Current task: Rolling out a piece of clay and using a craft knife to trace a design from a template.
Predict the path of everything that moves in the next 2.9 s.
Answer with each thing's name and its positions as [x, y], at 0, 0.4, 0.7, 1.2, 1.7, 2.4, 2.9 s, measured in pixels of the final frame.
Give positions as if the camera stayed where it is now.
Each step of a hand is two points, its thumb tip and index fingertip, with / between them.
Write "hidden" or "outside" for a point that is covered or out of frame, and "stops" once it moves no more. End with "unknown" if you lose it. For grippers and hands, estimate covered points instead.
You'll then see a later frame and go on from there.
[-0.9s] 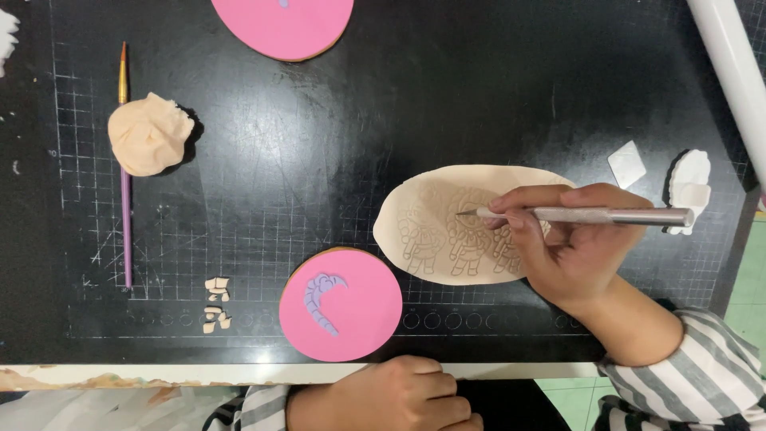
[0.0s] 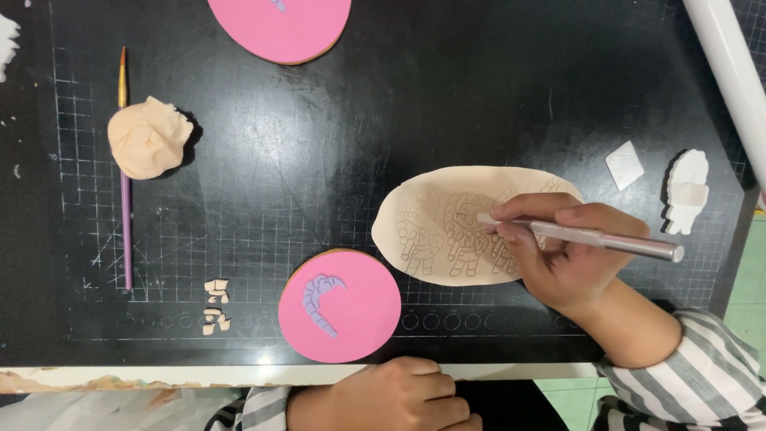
silver craft knife: [574, 235] [566, 254] [572, 244] [615, 180] [600, 196] [595, 197] [605, 190]
left hand: [469, 415]/[473, 415] [469, 414]/[471, 413] [470, 414]/[472, 417] [471, 413]/[472, 415] [470, 411]/[474, 416] [478, 412]/[447, 410] [471, 407]/[471, 410]
right hand: [509, 225]/[556, 209] [499, 241]/[547, 224] [517, 229]/[526, 210] [569, 190]/[589, 171] [547, 203]/[565, 169] [541, 204]/[560, 166] [551, 201]/[571, 160]

